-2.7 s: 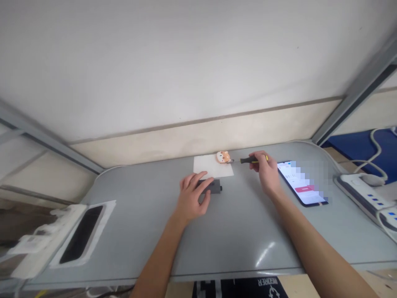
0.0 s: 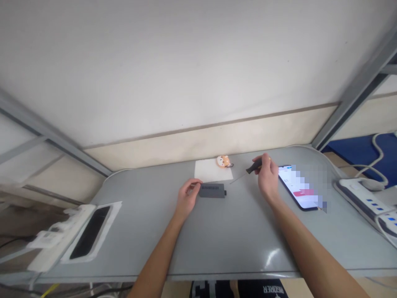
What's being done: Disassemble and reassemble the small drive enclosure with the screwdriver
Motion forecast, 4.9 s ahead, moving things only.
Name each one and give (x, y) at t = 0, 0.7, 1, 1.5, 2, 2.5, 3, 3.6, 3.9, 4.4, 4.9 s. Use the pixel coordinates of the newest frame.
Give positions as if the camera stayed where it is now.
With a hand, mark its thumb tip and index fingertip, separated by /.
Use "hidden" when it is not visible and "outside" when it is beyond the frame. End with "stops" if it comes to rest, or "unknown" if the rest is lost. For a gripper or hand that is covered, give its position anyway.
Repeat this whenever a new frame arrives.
black and yellow screwdriver: (254, 166) (254, 167) (253, 168) (253, 168) (255, 167) (248, 178) (233, 201) stops
left hand: (200, 184)/(202, 185) (199, 184)/(201, 186) (198, 184)/(200, 186) (195, 186)/(197, 186) (206, 192)/(204, 183) (205, 186)/(206, 185) stops
right hand: (266, 153)/(253, 163) (265, 154)/(253, 163) (264, 154)/(252, 164) (263, 155)/(252, 164) (266, 154)/(254, 164) (254, 164)/(248, 174) (233, 193)/(234, 201) stops

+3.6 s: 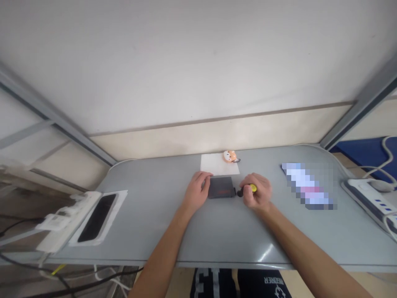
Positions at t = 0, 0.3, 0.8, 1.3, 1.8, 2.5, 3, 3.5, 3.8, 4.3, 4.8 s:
left hand: (209, 178)/(214, 177) (209, 179)/(215, 178) (209, 179)/(215, 178) (210, 179)/(215, 179) (210, 180)/(215, 180) (211, 180)/(216, 180) (211, 181)/(216, 180) (211, 181)/(216, 181) (213, 183)/(218, 183) (215, 185)/(221, 186) (221, 192)/(224, 190)

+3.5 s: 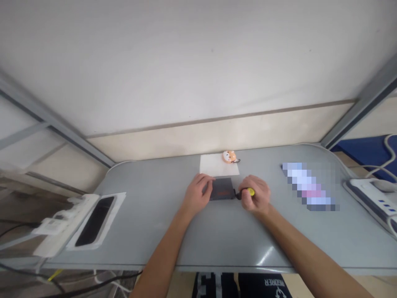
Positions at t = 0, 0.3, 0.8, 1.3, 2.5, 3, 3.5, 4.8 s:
black and yellow screwdriver: (241, 195) (241, 196) (242, 195) (242, 194) (244, 194) (248, 203) (254, 203) (251, 202)
left hand: (210, 182)/(216, 182) (213, 184)/(218, 184) (215, 187)/(220, 187) (220, 193)/(224, 191) (223, 200)/(228, 189) stops
right hand: (243, 187)/(243, 196) (245, 189)/(243, 196) (244, 186)/(243, 195) (246, 186)/(243, 194) (247, 186)/(245, 194) (254, 198)/(249, 201) (259, 198)/(254, 201) (257, 198)/(253, 200)

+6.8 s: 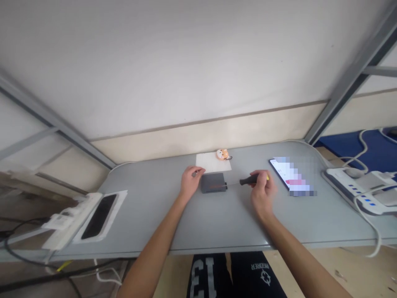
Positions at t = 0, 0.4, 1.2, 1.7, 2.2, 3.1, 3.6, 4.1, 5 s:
black and yellow screwdriver: (249, 180) (250, 180) (241, 166) (237, 159) (229, 158) (225, 157) (226, 178) (209, 193) (224, 159)
left hand: (203, 169)/(204, 171) (207, 162)/(208, 162) (211, 167)/(213, 167) (213, 168)/(216, 167) (206, 168)/(210, 167) (206, 166)/(207, 167) (211, 171)/(212, 174) (213, 174)/(211, 179) (205, 168)/(206, 170)

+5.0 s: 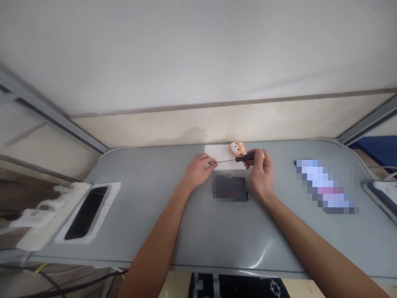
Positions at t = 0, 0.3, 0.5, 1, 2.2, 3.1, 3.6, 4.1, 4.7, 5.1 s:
black and yellow screwdriver: (246, 157) (250, 156) (259, 155) (264, 160) (245, 175) (261, 158) (254, 153) (241, 154) (247, 153) (266, 167)
dark gray drive enclosure: (231, 189) (231, 189) (231, 189) (225, 192) (217, 192) stops
dark gray enclosure cover: (231, 189) (231, 189) (231, 189) (225, 192) (218, 193) (218, 192) (216, 190) (216, 190) (216, 190) (220, 192)
left hand: (216, 164)/(217, 166) (211, 164)/(212, 165) (214, 166)/(215, 167) (217, 183)/(229, 174) (225, 174)/(229, 176) (232, 179)/(230, 180) (210, 159)/(211, 160) (211, 161)/(213, 159) (207, 162)/(211, 161) (222, 194)/(230, 180)
right hand: (260, 149)/(248, 156) (265, 148)/(253, 154) (276, 146)/(261, 153) (278, 145)/(266, 156) (246, 159)/(242, 171) (274, 144)/(262, 155) (267, 145)/(256, 153) (251, 149)/(241, 153) (259, 145)/(248, 152) (270, 149)/(267, 163)

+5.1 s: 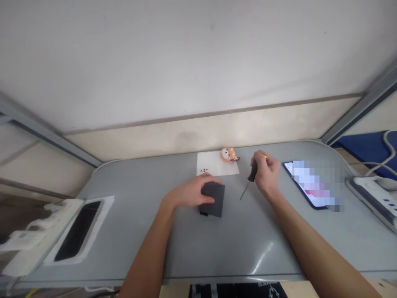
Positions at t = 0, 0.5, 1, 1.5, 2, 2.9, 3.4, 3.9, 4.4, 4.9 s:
black and yellow screwdriver: (254, 171) (246, 182) (245, 179) (226, 187) (237, 177) (235, 179) (232, 175) (231, 171) stops
dark gray drive enclosure: (212, 199) (222, 189) (223, 190) (219, 192) (215, 191) (216, 193) stops
dark gray enclosure cover: (213, 199) (223, 188) (225, 190) (221, 192) (235, 189) (238, 193) stops
left hand: (214, 201)/(222, 187) (219, 187)/(218, 182) (224, 205)/(224, 184) (221, 206)/(226, 182) (211, 201)/(224, 182) (213, 182)/(221, 179) (212, 186)/(218, 185) (214, 183)/(217, 186) (220, 192)/(224, 182) (220, 203)/(223, 192)
right hand: (256, 155)/(254, 167) (241, 169)/(254, 182) (248, 164)/(250, 178) (228, 179)/(228, 187) (241, 164)/(241, 178) (238, 166)/(239, 177) (231, 168)/(230, 167) (235, 162)/(229, 169) (236, 163)/(230, 169) (238, 159)/(230, 166)

